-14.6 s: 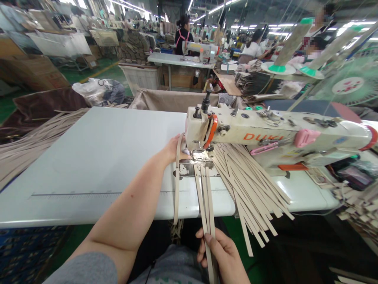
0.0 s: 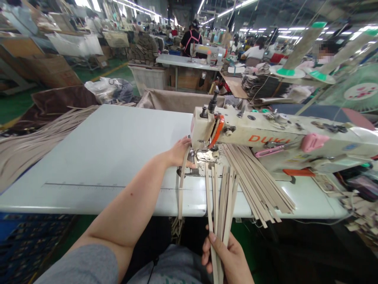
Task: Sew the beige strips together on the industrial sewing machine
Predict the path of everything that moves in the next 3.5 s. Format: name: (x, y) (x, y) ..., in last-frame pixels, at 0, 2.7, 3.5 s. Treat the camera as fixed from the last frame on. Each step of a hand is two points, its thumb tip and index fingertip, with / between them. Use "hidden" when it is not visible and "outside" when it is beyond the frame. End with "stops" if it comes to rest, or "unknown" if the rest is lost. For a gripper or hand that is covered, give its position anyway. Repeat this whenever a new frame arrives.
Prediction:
bunch of beige strips: (220, 217) (215, 203) (217, 203)
right hand: (209, 228)/(206, 228) (200, 211)/(200, 221) (201, 210)/(201, 220)

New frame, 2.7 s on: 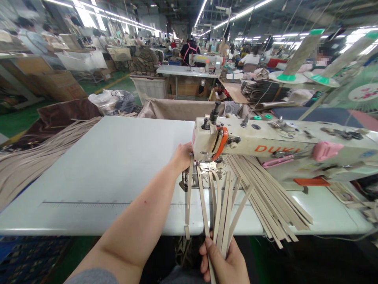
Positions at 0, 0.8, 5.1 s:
bunch of beige strips: (222, 219) (224, 220) (223, 228)

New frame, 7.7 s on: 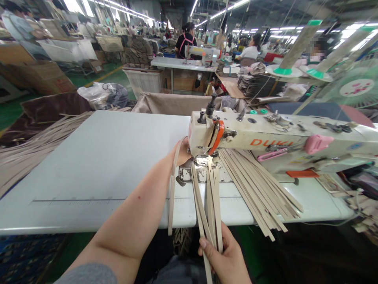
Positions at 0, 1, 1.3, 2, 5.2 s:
right hand: (201, 228)/(203, 226) (200, 217)/(203, 224) (200, 217)/(203, 223) (204, 217)/(203, 225) (202, 222)/(203, 226)

